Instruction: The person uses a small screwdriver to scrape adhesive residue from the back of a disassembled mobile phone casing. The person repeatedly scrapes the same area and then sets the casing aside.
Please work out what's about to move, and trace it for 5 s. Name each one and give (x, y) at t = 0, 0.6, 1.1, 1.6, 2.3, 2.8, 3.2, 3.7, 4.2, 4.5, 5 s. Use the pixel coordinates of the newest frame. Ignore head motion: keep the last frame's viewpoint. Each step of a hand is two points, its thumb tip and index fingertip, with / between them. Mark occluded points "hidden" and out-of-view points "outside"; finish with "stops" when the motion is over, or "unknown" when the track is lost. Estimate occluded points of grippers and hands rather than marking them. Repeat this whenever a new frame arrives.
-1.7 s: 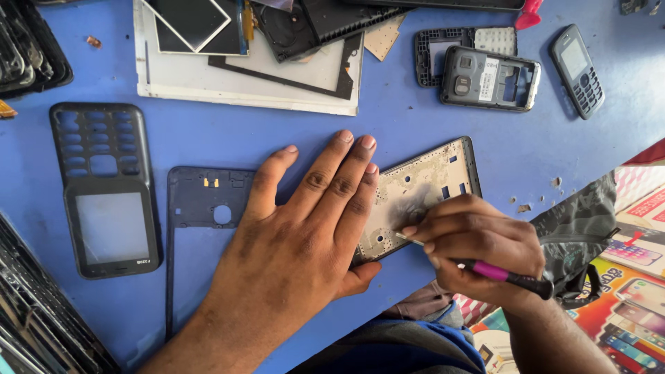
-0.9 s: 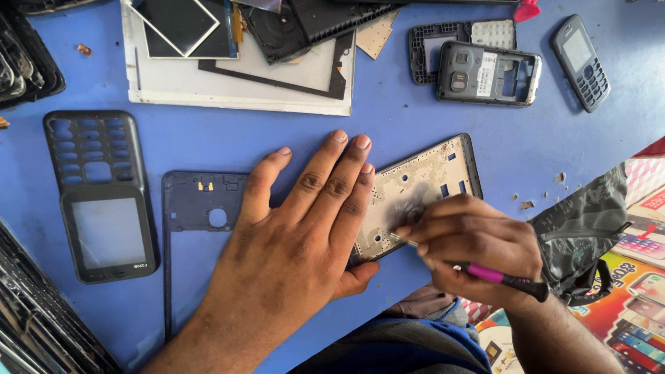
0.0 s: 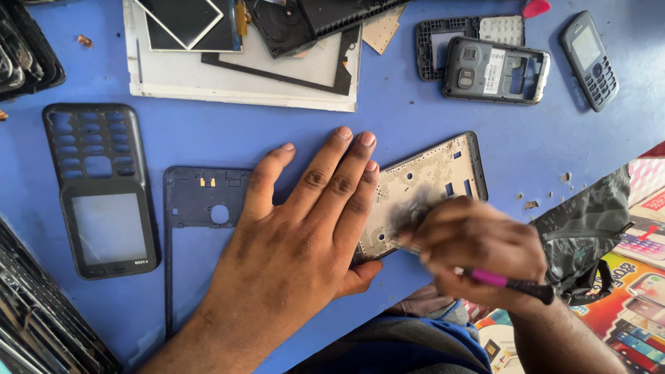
smartphone casing with metal plate and black rim: (412, 196) (411, 198) (412, 198) (412, 197) (412, 199) (421, 218) (421, 229) (412, 224) (418, 214) (417, 209) (418, 206)
small black and magenta screwdriver: (479, 274) (478, 275) (477, 272) (485, 261) (480, 274) (484, 285) (485, 288) (489, 282) stops
left hand: (383, 273)/(366, 171) (384, 275)/(364, 173) (384, 274)/(364, 173) (383, 273)/(365, 173) (384, 273)/(366, 171) (387, 288)/(368, 185) (386, 289)/(369, 192) (382, 282)/(367, 188) (382, 279)/(367, 182) (387, 276)/(365, 181) (386, 278)/(361, 189)
right hand: (422, 252)/(429, 255) (424, 248)/(430, 251) (424, 243)/(433, 245) (428, 243)/(438, 247) (426, 248)/(435, 251) (430, 261)/(442, 264) (428, 271)/(440, 272) (434, 267)/(442, 267) (429, 262)/(443, 260) (432, 252)/(443, 252) (433, 248)/(444, 255)

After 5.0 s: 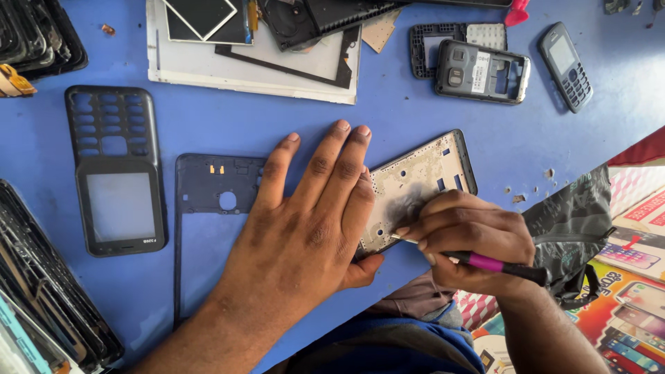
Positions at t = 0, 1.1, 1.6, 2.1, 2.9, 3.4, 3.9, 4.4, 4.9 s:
smartphone casing with metal plate and black rim: (407, 193) (408, 202) (408, 204) (408, 207) (407, 206) (413, 204) stops
small black and magenta screwdriver: (475, 259) (479, 261) (479, 265) (479, 267) (479, 268) (481, 271) (480, 267) (478, 275) (486, 264)
left hand: (379, 263)/(356, 178) (379, 272)/(356, 185) (380, 274)/(357, 185) (384, 276)/(355, 191) (384, 275)/(355, 192) (387, 276)/(357, 191) (385, 275)/(357, 194) (386, 273)/(357, 194) (386, 269)/(358, 192)
right hand: (423, 235)/(432, 240) (423, 249)/(433, 249) (421, 249)/(433, 249) (424, 249)/(434, 252) (421, 249)/(434, 250) (424, 257)/(434, 257) (425, 247)/(435, 250) (425, 255)/(434, 254) (423, 247)/(435, 247)

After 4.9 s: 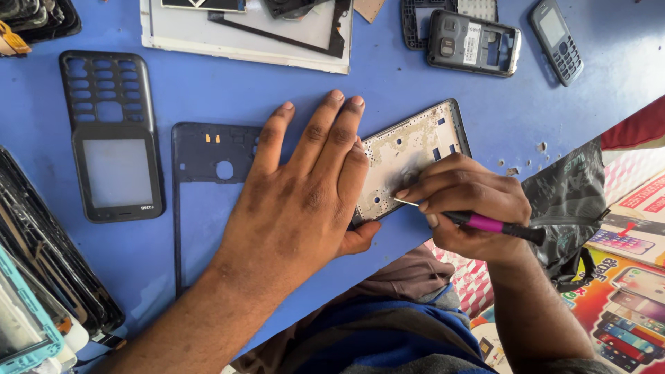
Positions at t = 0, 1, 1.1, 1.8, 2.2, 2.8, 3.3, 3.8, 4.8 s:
smartphone casing with metal plate and black rim: (402, 162) (400, 160) (399, 160) (393, 162) (392, 161) stops
small black and magenta screwdriver: (474, 219) (465, 221) (467, 215) (459, 218) (457, 217) (457, 211) (456, 212) (454, 213) (449, 219)
left hand: (377, 231)/(348, 153) (378, 234)/(343, 152) (375, 234)/(343, 152) (375, 230)/(338, 154) stops
right hand: (413, 207)/(425, 206) (412, 202)/(420, 205) (412, 200)/(420, 204) (407, 199)/(417, 202) (405, 193)/(416, 199) (403, 191)/(412, 197) (402, 195)/(415, 200) (400, 195)/(411, 198) (396, 199)/(407, 201)

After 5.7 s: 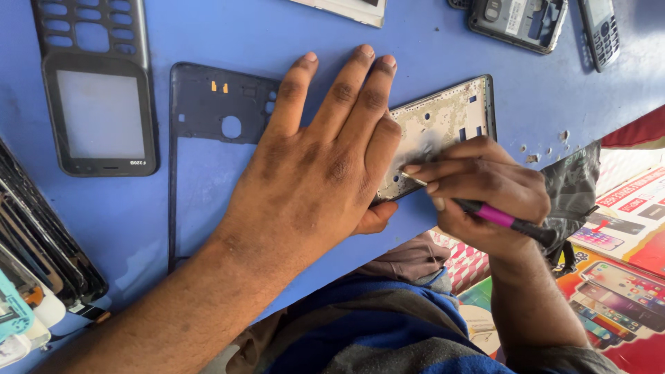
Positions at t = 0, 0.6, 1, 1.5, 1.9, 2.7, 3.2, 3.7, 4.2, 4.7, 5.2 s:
smartphone casing with metal plate and black rim: (426, 140) (429, 142) (432, 142) (437, 150) (437, 155) (441, 150) (465, 144) (497, 159) (513, 159) (524, 113) (618, 72)
small black and magenta screwdriver: (483, 210) (487, 211) (491, 209) (479, 234) (488, 229) (535, 209) (636, 170) (585, 158) (609, 166) (601, 149) hidden
left hand: (393, 209)/(366, 120) (396, 213)/(370, 119) (396, 216)/(371, 123) (395, 221)/(375, 127) (393, 224)/(376, 128) (399, 222)/(376, 132) (395, 213)/(416, 112) (405, 160)/(469, 132) (450, 178)/(439, 109) (394, 125)/(395, 107) (442, 262)/(381, 142)
right hand: (426, 184)/(436, 187) (426, 184)/(439, 187) (432, 186)/(442, 184) (427, 206)/(438, 209) (432, 203)/(443, 206) (496, 177)/(504, 177) (652, 162)/(627, 125) (544, 159)/(546, 127) (579, 162)/(563, 144) (591, 148)/(568, 139) (649, 139)/(642, 85)

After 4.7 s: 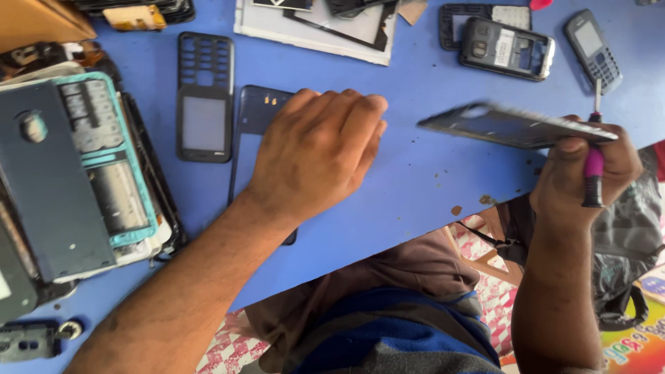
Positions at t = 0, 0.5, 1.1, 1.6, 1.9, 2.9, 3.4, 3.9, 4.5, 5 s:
smartphone casing with metal plate and black rim: (516, 126) (573, 79) outside outside (622, 156) (600, 127) hidden hidden (441, 178) (390, 173)
small black and magenta screwdriver: (594, 149) hidden hidden hidden outside (650, 213) hidden hidden (539, 197) (473, 158)
left hand: (378, 123)/(373, 108) (437, 239)/(374, 138) (525, 272)/(527, 240) (568, 349)/(547, 312) (524, 229)/(532, 164) (528, 328)/(527, 305) (452, 227)/(454, 181) (407, 274)/(412, 252) (229, 367)/(228, 355) outside
right hand: (578, 146)/(567, 145) (616, 128)/(604, 88) outside outside outside (626, 178)/(628, 167) unknown

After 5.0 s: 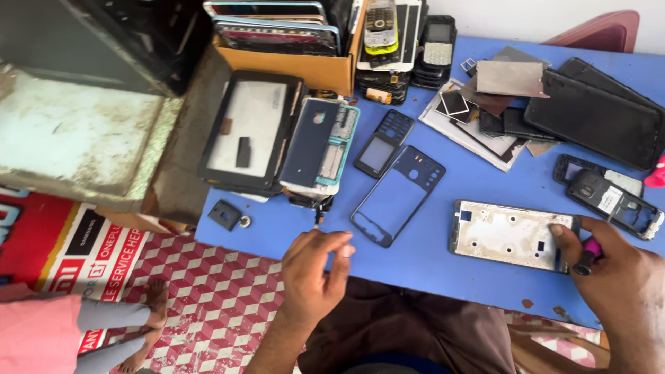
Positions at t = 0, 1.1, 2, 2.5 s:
small black and magenta screwdriver: (595, 244) (599, 196) (515, 166) (515, 166)
left hand: (348, 244)/(346, 236) (408, 234)/(410, 214) (412, 229)/(405, 216) (423, 232)/(414, 218)
right hand: (560, 232)/(582, 225) (588, 195)/(597, 172) (535, 178)/(560, 167) (500, 152)/(517, 161)

